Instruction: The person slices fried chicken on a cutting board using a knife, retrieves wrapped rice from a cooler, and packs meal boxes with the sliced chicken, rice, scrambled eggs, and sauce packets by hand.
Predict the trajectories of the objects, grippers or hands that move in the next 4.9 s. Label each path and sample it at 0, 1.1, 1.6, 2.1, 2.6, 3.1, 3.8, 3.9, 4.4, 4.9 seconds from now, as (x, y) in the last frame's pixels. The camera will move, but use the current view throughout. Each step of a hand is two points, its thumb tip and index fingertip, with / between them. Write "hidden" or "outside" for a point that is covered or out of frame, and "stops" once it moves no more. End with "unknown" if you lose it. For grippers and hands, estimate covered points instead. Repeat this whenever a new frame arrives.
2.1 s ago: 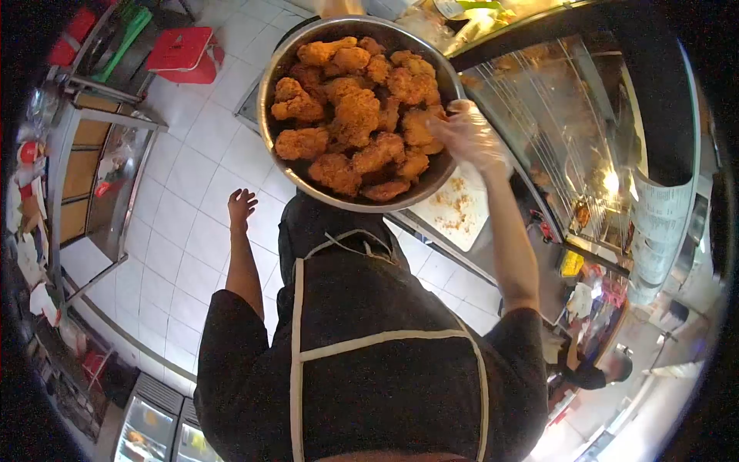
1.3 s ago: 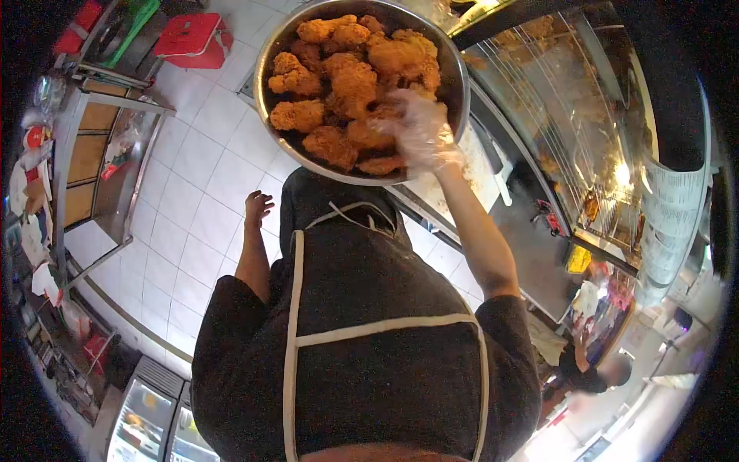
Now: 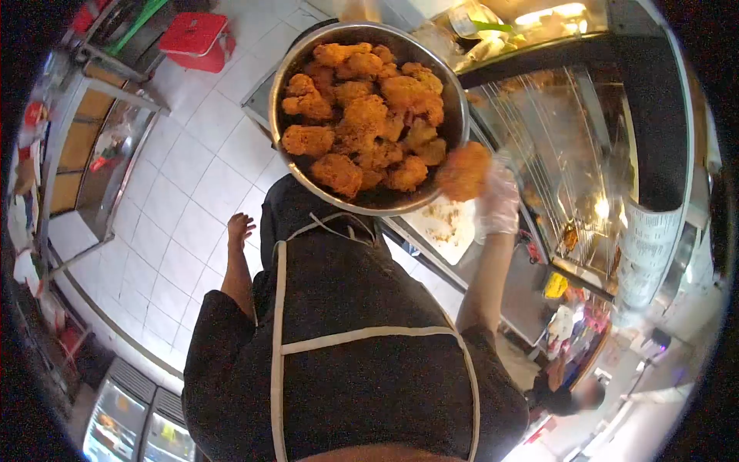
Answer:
white-handled kitchen knife: hidden (486, 187) (487, 234) (488, 242) (462, 224) (454, 226) (475, 227) (464, 224) (473, 222) (484, 221)
round fried chicken piece: (464, 171) (444, 200) (444, 200) (480, 228) (479, 225) (474, 226) (477, 225) (475, 225) (477, 224) (470, 221)
left hand: (247, 215)/(245, 212) (430, 218)/(428, 200) (463, 205)/(470, 188) (476, 233)/(478, 209) (468, 213)/(484, 204) (464, 209)/(479, 202) (467, 216)/(489, 204) (467, 221)/(489, 209) (475, 217)/(496, 207) (468, 214)/(487, 201)
right hand: (477, 178)/(480, 168) (488, 209)/(496, 197) (484, 267)/(487, 260) (482, 269)/(483, 265) (456, 253)/(458, 249) (451, 250)/(453, 239) (469, 254)/(472, 246) (459, 255)/(463, 245) (471, 247)/(468, 244) (484, 248)/(482, 241)

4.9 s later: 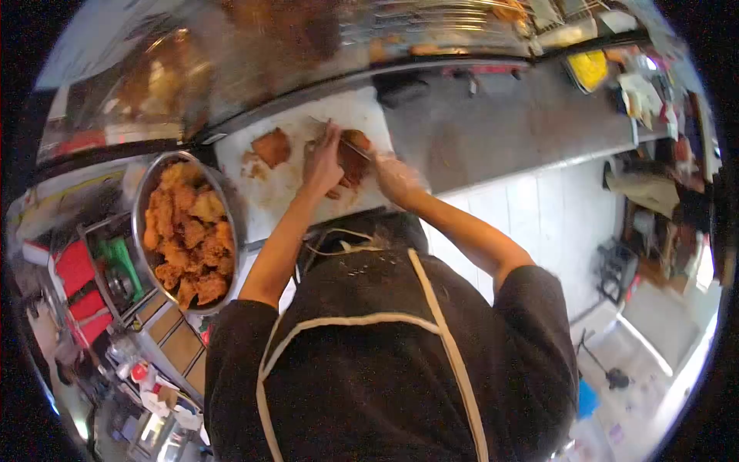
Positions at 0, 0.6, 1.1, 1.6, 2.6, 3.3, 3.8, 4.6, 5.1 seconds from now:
white-handled kitchen knife: (353, 147) (363, 118) (361, 127) (361, 127) (398, 155) (311, 201) (301, 202) (311, 188) (316, 176)
round fried chicken piece: (352, 156) (346, 163) (334, 161) (325, 126) stops
squarish fried chicken piece: (271, 148) (271, 148) (271, 148) (264, 178) (291, 197) (295, 198) (296, 191) (303, 182) (306, 176)
left hand: (330, 164)/(333, 128) (267, 197)/(257, 171) (273, 257)/(267, 238) (269, 237)/(264, 221) (279, 217)/(270, 202) (278, 212)/(268, 186) (276, 210)/(267, 181) (285, 188)/(275, 160) (289, 183)/(280, 150)
right hand: (389, 166)/(383, 159) (403, 148)/(401, 128) (317, 183)/(311, 151) (256, 200)/(257, 167) (410, 195)/(419, 188) (327, 220)/(328, 206) (320, 217)/(323, 207) (332, 211)/(330, 190) (341, 195)/(340, 185)

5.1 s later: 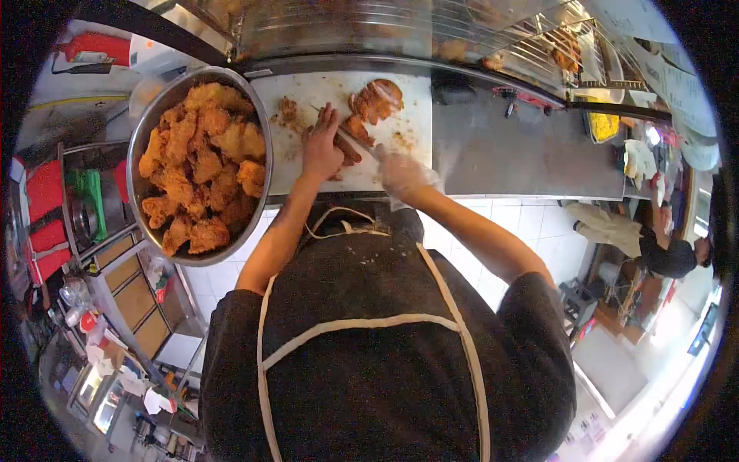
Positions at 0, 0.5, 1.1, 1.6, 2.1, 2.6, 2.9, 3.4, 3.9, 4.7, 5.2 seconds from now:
white-handled kitchen knife: (359, 143) (348, 131) (401, 116) (401, 116) (401, 116) (401, 116) (401, 116) (401, 116) (401, 116) (413, 125) (374, 158)
squarish fried chicken piece: (351, 140) (346, 142) (342, 148) (312, 147) (322, 144) stops
golden crispy fried chicken piece: hidden hidden hidden hidden hidden hidden hidden hidden (616, 96) (388, 160) (387, 158)
left hand: (334, 142)/(337, 106) (329, 145)/(326, 110) (292, 203)/(294, 179) (281, 228)/(282, 208) (276, 228)/(276, 223) (282, 261)/(280, 256) (284, 260)/(282, 254) (289, 260)/(287, 251) (297, 259)/(293, 251) (340, 169)/(343, 156) (360, 166)/(370, 139)
right hand: (385, 168)/(384, 159) (379, 150)/(375, 131) (353, 148)/(363, 123) (295, 165)/(298, 135) (446, 114)/(461, 110) (647, 63)/(642, 54) (613, 34)/(610, 23) (583, 11)/outside (606, 87)/(612, 77) (435, 163)/(439, 157) (393, 191)/(397, 185)

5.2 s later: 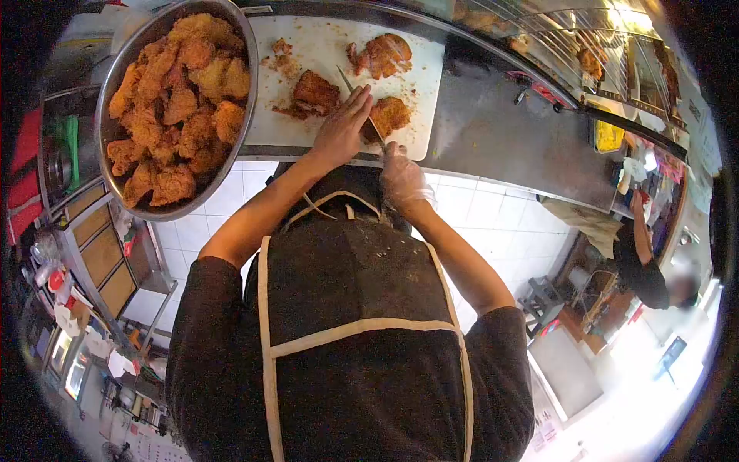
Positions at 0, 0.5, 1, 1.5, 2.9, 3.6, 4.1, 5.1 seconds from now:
white-handled kitchen knife: (369, 118) (386, 109) (376, 118) (513, 100) (462, 110) stops
golden crispy fried chicken piece: (387, 118) (399, 110) (394, 111) (394, 108) (394, 108) (404, 106) (536, 74) (403, 124)
left hand: (354, 123)/(371, 94) (333, 116)/(346, 86) (362, 118)/(373, 87) (328, 107)/(344, 71) (255, 172)/(257, 155) (260, 159)/(266, 152) (276, 163)/(283, 149) (297, 154)/(306, 140)
right hand: (386, 156)/(391, 150) (412, 160)/(412, 153) (404, 152)/(405, 139) (528, 147)/(529, 128) (344, 124)/(342, 110) (395, 108)/(411, 91) (532, 82)/(529, 72) (429, 130)/(459, 107)

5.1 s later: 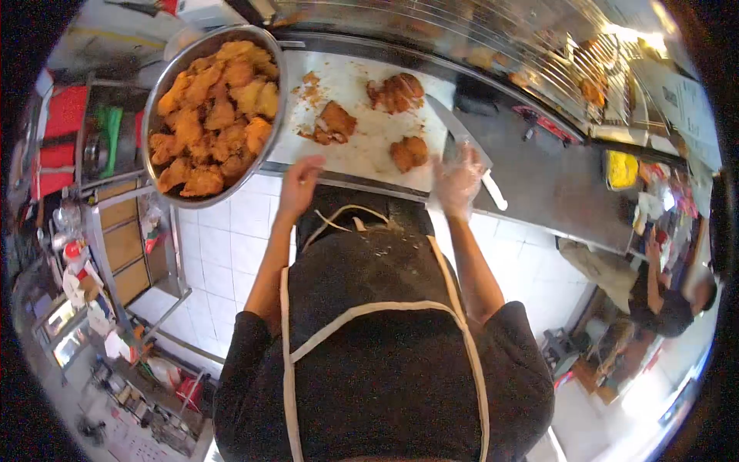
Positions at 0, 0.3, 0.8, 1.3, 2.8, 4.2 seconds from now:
white-handled kitchen knife: (464, 141) (462, 144) (406, 158) (407, 165) (421, 137) (421, 137)
left hand: (314, 171)/(323, 160) (341, 157)/(352, 148) (378, 153)/(392, 129) (381, 159)/(397, 131) (290, 183)/(299, 169) (230, 292)/(234, 278)
right hand: (434, 160)/(461, 138) (478, 176)/(480, 152) (426, 191)/(426, 184) (422, 182)/(423, 173) (386, 144)/(399, 138) (272, 191)/(277, 184)

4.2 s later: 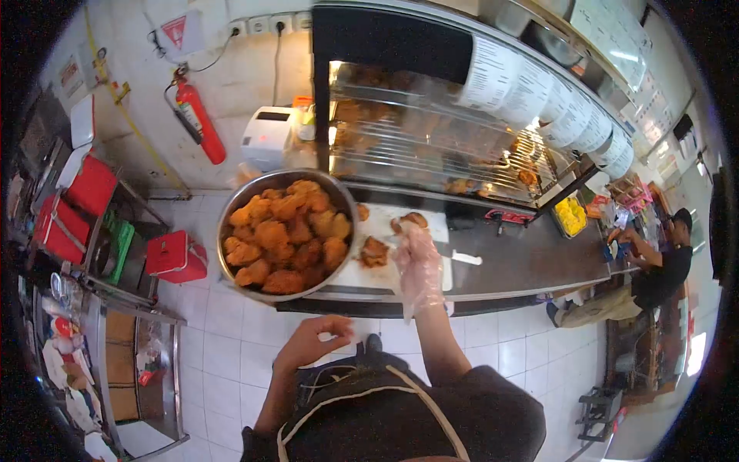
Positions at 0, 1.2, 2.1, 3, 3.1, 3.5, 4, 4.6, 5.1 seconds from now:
white wrapped rice portion: hidden hidden hidden (47, 180) (46, 187) (47, 265) (59, 345) (90, 432) hidden
white wrapped rice portion: hidden hidden hidden hidden hidden (62, 167) (63, 359) (97, 443) hidden
left hand: (348, 343)/(350, 333) (105, 334)/(106, 330) (42, 222)/(42, 217) (45, 179)/(48, 178) (41, 191)/(47, 184) (43, 268)/(47, 260) (62, 365)/(59, 352) unknown
right hand: (408, 237)/(408, 236) (150, 254)/(153, 257) (79, 177)/(79, 172) (63, 168)/(65, 166) (72, 172)/(71, 168) (59, 169)/(60, 168) (51, 331)/(51, 342) unknown

